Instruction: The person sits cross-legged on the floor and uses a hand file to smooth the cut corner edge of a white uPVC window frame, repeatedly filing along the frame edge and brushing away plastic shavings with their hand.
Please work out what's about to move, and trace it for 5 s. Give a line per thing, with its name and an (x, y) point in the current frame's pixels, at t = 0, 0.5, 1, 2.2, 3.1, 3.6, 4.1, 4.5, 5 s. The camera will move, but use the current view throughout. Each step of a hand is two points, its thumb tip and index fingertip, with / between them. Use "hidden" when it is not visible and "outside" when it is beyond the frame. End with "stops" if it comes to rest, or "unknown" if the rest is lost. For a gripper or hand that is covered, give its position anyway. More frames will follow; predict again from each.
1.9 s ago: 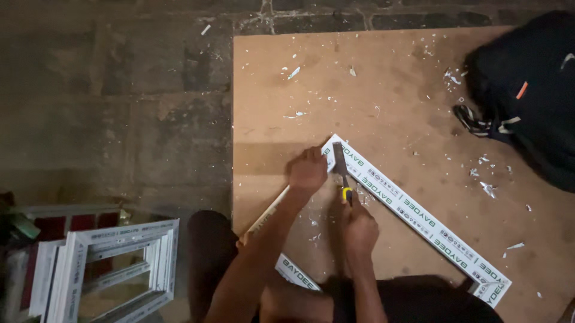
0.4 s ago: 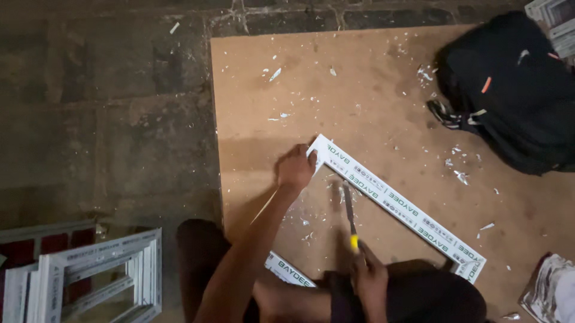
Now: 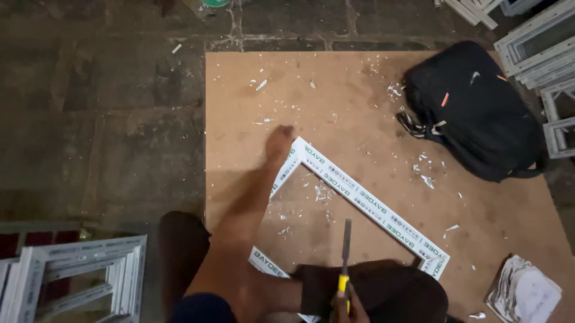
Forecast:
yellow and black handled file: (345, 267) (329, 257) (323, 226) (307, 191) (305, 187) (304, 187) (310, 198) (311, 195) (309, 187)
left hand: (294, 127)/(291, 129) (295, 138)/(292, 132) (289, 202)/(288, 188) (295, 177)/(278, 158) stops
right hand: (341, 292)/(347, 280) (329, 282)/(335, 271) (327, 250)/(332, 239) (308, 210)/(314, 199) (305, 209)/(311, 198) (304, 206)/(310, 195) (311, 217)/(317, 207) (314, 214)/(319, 202) (311, 204)/(316, 193)

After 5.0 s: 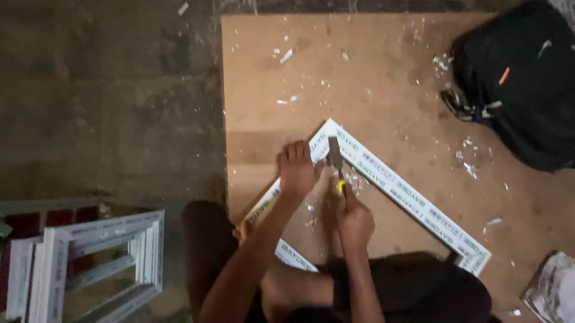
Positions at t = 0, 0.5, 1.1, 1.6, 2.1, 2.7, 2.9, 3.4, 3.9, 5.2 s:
white uPVC window frame: (393, 182) (393, 182) (391, 180) (392, 180) (387, 178) (397, 187) (397, 187) (401, 191) (402, 191) (414, 205)
yellow and black handled file: (340, 174) (338, 169) (339, 166) (339, 166) (397, 190) (397, 216) (400, 218) (381, 216) (380, 209) (365, 217)
left hand: (322, 163)/(304, 142) (322, 164)/(303, 141) (323, 163)/(304, 143) (321, 162)/(304, 141) (333, 141)/(316, 126) (364, 210)/(366, 195) (364, 274)/(365, 261) (336, 127)/(336, 111) (334, 121)/(331, 127) (361, 179)/(374, 182)
right hand: (342, 194)/(347, 181) (340, 189)/(345, 178) (341, 189)/(346, 178) (341, 190)/(346, 179) (396, 213)/(391, 209) (394, 238)/(386, 232) (395, 242)/(390, 235) (381, 239)/(379, 233) (379, 233)/(375, 225) (365, 240)/(375, 227)

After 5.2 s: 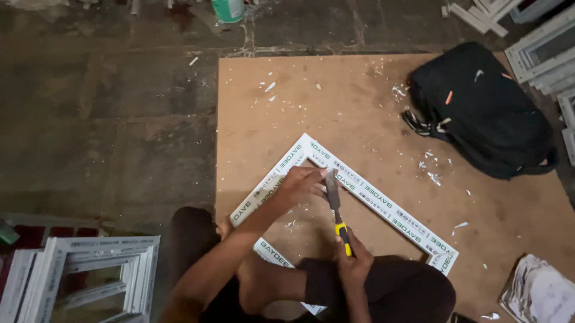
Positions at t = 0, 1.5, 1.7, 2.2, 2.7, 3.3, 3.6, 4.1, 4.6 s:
white uPVC window frame: (368, 193) (373, 200) (378, 199) (410, 165) (317, 131) (350, 181) (352, 184) (371, 196) (368, 186)
yellow and black handled file: (338, 217) (303, 237) (308, 242) (309, 249) (323, 230) (438, 269) (402, 273) (359, 251) (349, 204)
left hand: (323, 172)/(336, 177) (327, 180)/(331, 160) (331, 176)/(334, 158) (343, 140)/(352, 111) (278, 121)/(259, 109) (317, 237)/(318, 225) (307, 229)/(327, 205) (304, 243)/(307, 239) (317, 147)/(302, 139)
right hand: (339, 238)/(347, 227) (313, 257)/(318, 244) (316, 260)/(324, 251) (319, 272)/(327, 259) (336, 255)/(346, 243) (419, 296)/(424, 288) (391, 301)/(397, 293) (359, 281)/(361, 275) (355, 231)/(356, 223)

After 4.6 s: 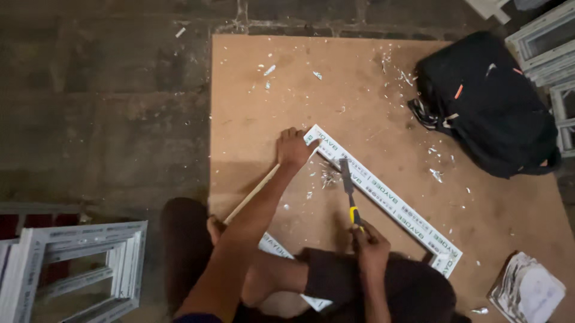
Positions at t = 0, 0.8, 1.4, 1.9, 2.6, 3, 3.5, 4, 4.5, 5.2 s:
yellow and black handled file: (351, 202) (335, 197) (326, 189) (322, 188) (325, 148) (325, 188) (323, 183) (321, 189) stops
left hand: (320, 141)/(304, 131) (312, 144)/(306, 134) (314, 151)/(308, 129) (317, 159)/(309, 128) (312, 142)/(307, 136) (319, 157)/(309, 131) (317, 160)/(309, 128) (317, 164)/(308, 130) (318, 161)/(310, 130) (317, 159)/(309, 133)
right hand: (356, 230)/(357, 222) (339, 220)/(341, 213) (330, 210)/(334, 203) (324, 205)/(328, 197) (331, 165)/(333, 160) (329, 208)/(334, 202) (326, 203)/(330, 197) stops

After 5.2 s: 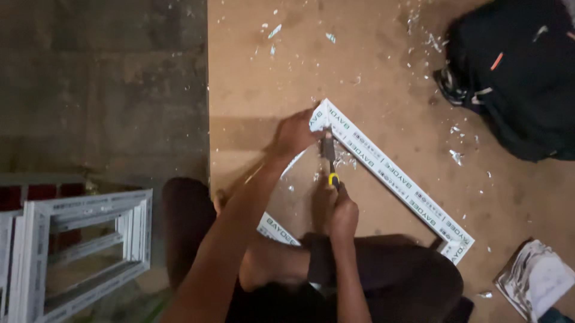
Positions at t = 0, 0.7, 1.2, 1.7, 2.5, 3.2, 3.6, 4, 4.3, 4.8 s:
yellow and black handled file: (332, 168) (330, 154) (330, 155) (328, 147) (328, 146) (330, 140) (335, 156) (349, 209) (337, 214) (335, 180)
left hand: (328, 135)/(320, 105) (327, 130)/(320, 104) (327, 130)/(321, 108) (324, 127)/(321, 114) (328, 132)/(319, 103) (327, 128)/(322, 103) (327, 136)/(319, 103) (327, 174)/(327, 156) (306, 184)/(309, 183) (325, 144)/(316, 133)
right hand: (333, 187)/(337, 181) (332, 180)/(333, 175) (332, 178)/(335, 174) (330, 169)/(332, 166) (330, 167)/(331, 167) (329, 164)/(330, 165) (335, 176)/(337, 172) (351, 238)/(353, 228) (355, 246)/(358, 227) (340, 202)/(344, 196)

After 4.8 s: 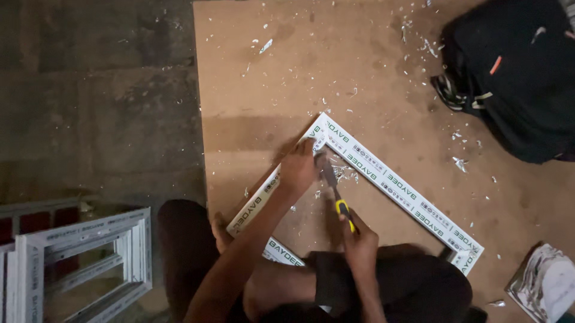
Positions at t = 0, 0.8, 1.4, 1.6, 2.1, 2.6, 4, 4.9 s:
yellow and black handled file: (337, 195) (331, 182) (327, 166) (328, 163) (327, 179) (348, 220) (387, 96) (403, 251)
left hand: (324, 157)/(314, 147) (324, 150)/(311, 123) (323, 147)/(310, 123) (324, 148)/(312, 118) (326, 150)/(314, 118) (316, 183)/(313, 179) (330, 197)/(328, 188) (323, 146)/(324, 135)
right hand: (343, 218)/(347, 210) (335, 203)/(341, 196) (329, 191)/(333, 188) (330, 187)/(330, 184) (331, 197)/(336, 194) (367, 249)/(368, 235) (343, 112)/(342, 113) (361, 231)/(356, 229)

